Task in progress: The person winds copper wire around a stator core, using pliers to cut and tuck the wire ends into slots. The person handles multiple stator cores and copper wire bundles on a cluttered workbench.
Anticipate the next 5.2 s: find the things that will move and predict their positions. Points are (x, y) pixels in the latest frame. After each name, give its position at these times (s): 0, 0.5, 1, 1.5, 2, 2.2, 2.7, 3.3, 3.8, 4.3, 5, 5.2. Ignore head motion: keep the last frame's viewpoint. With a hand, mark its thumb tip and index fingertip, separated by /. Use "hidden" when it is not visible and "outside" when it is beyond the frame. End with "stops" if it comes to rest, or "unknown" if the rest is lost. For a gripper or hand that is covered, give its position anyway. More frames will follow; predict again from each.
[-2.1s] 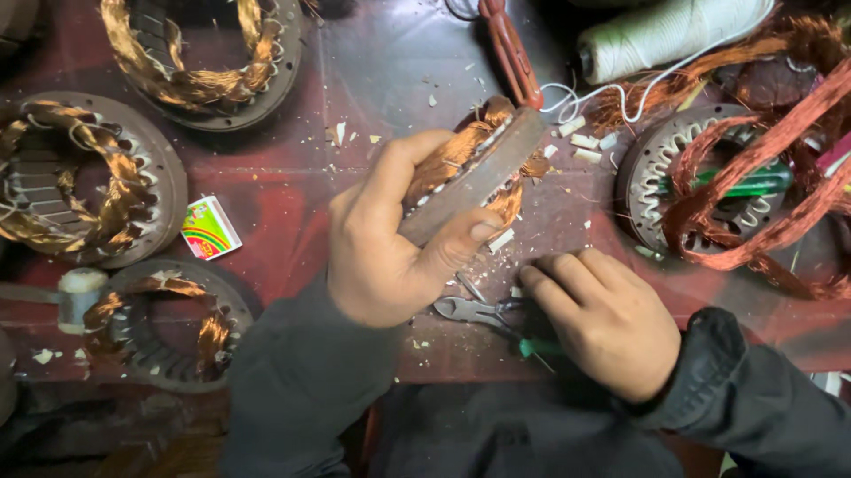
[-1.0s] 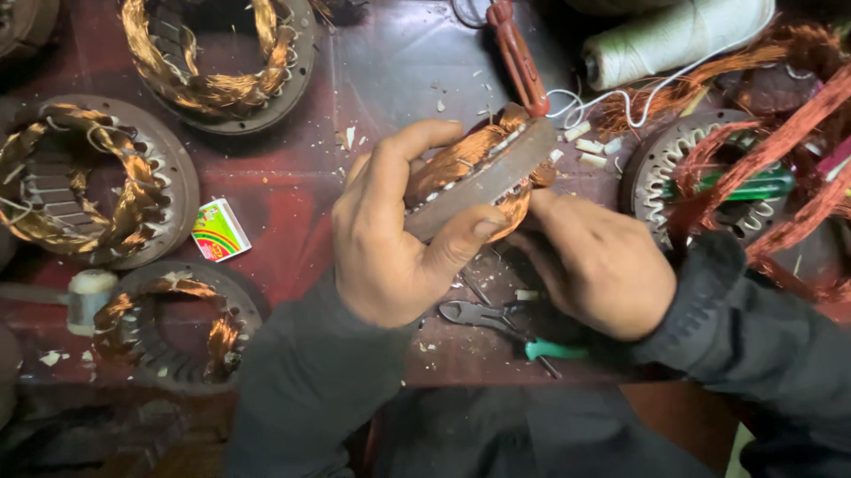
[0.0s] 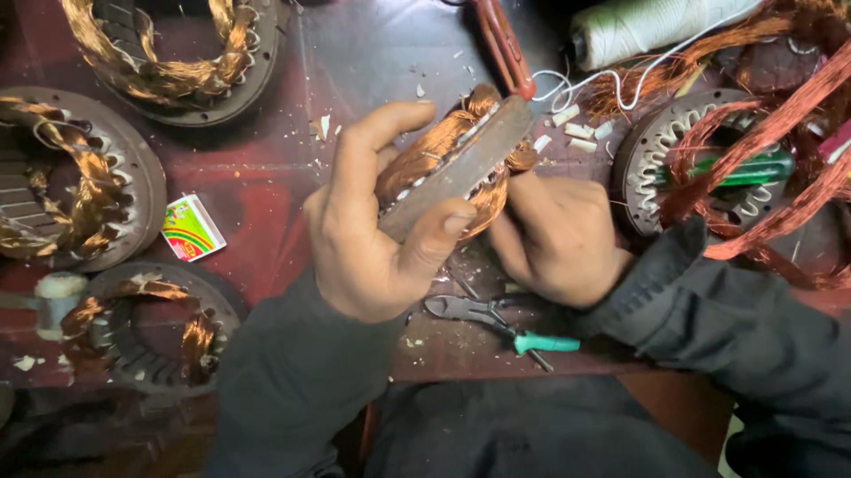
copper-wound stator core: (456, 167) (455, 167) (459, 166) (458, 166) (457, 167) (458, 166) (460, 168) (454, 155) (455, 161) (448, 164) (435, 151) (434, 151)
left hand: (472, 205)/(411, 116) (473, 200)/(420, 124) (475, 202)/(426, 131) (476, 204)/(423, 133) unknown
right hand: (488, 209)/(496, 195) (477, 204)/(496, 206) (479, 203)/(498, 205) (478, 204)/(500, 208) (479, 205)/(498, 209) (478, 204)/(499, 208) (479, 210)/(496, 208) (479, 210)/(481, 199) (483, 203)/(488, 192) (495, 226)/(488, 204) (484, 225)/(470, 191) (481, 223)/(470, 196)

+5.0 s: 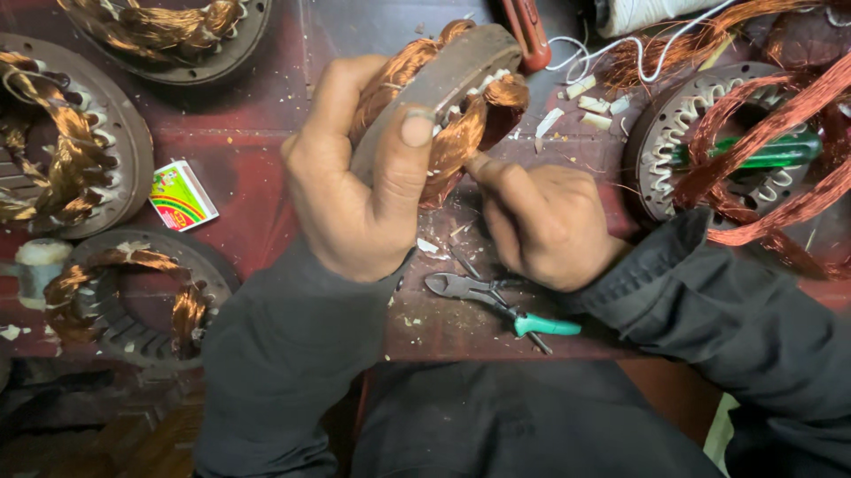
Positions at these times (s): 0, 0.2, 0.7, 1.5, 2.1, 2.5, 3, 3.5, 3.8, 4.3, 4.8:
copper-wound stator core: (441, 109) (441, 109) (441, 116) (452, 121) (443, 111) (436, 122) (453, 130) (459, 130) stops
left hand: (418, 112)/(402, 83) (419, 115)/(400, 84) (427, 134)/(401, 92) (449, 141)/(412, 98) (421, 121)/(409, 88) (417, 142)/(399, 101) (460, 163)/(415, 113) (467, 166)/(421, 113) (467, 166)/(422, 113) (464, 162)/(420, 113) (462, 172)/(422, 114)
right hand: (490, 195)/(477, 158) (487, 193)/(477, 163) (489, 186)/(487, 167) (492, 191)/(490, 173) (484, 189)/(478, 166) (487, 185)/(483, 165) (475, 177)/(485, 165) (477, 181)/(488, 173) stops

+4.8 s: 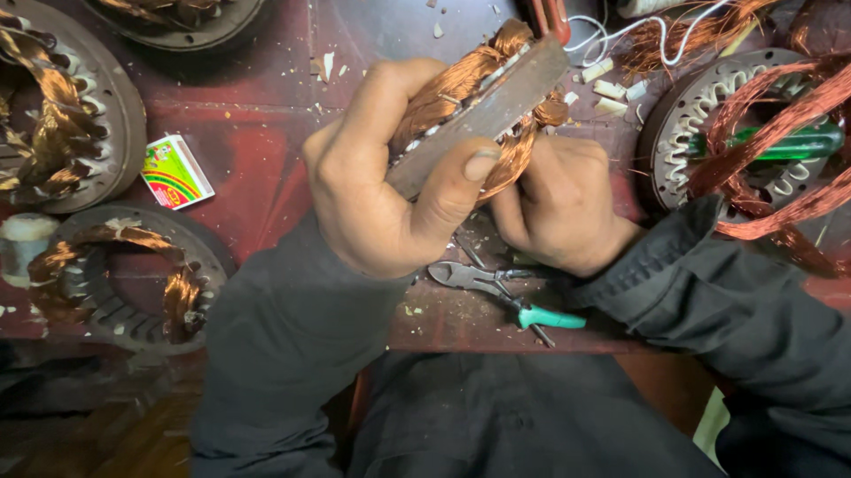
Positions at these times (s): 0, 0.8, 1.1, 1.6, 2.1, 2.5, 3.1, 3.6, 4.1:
copper-wound stator core: (480, 114) (477, 110) (475, 129) (452, 155) (479, 146) (550, 114) (552, 120) stops
left hand: (486, 155)/(442, 95) (511, 168)/(405, 21) (519, 221)/(490, 75) (512, 230)/(433, 43) (503, 168)/(448, 11) (565, 149)/outside (545, 182)/(518, 46) (548, 174)/(521, 54) (543, 168)/(524, 58)
right hand: (490, 169)/(504, 162) (520, 166)/(524, 143) (583, 201)/(569, 162) (702, 214)/(721, 179) (695, 265)/(743, 239) (573, 218)/(571, 195) (548, 163)/(563, 169) (545, 163)/(558, 170) (541, 162)/(556, 170)

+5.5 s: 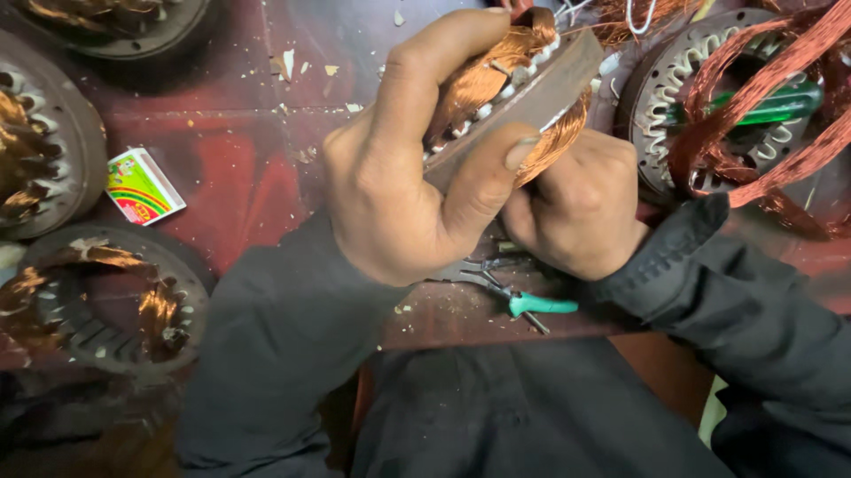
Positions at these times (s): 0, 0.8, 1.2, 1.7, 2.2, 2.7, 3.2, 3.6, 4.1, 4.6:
copper-wound stator core: (516, 104) (529, 129) (531, 130) (526, 131) (526, 130) (521, 141) (513, 132) (515, 131) (499, 138) (506, 140)
left hand: (499, 146)/(468, 43) (509, 147)/(486, 47) (502, 157)/(493, 60) (509, 162)/(489, 59) (510, 155)/(487, 62) (516, 158)/(486, 72) (512, 158)/(476, 52) (521, 161)/(488, 66) (495, 176)/(458, 63) (512, 199)/(463, 55)
right hand: (509, 174)/(523, 162) (517, 193)/(519, 180) (522, 182)/(523, 174) (519, 187)/(533, 176) (516, 177)/(526, 172) (524, 191)/(528, 175) (517, 207)/(514, 187) (510, 206)/(521, 201) (517, 200)/(526, 190) (511, 201)/(516, 178)

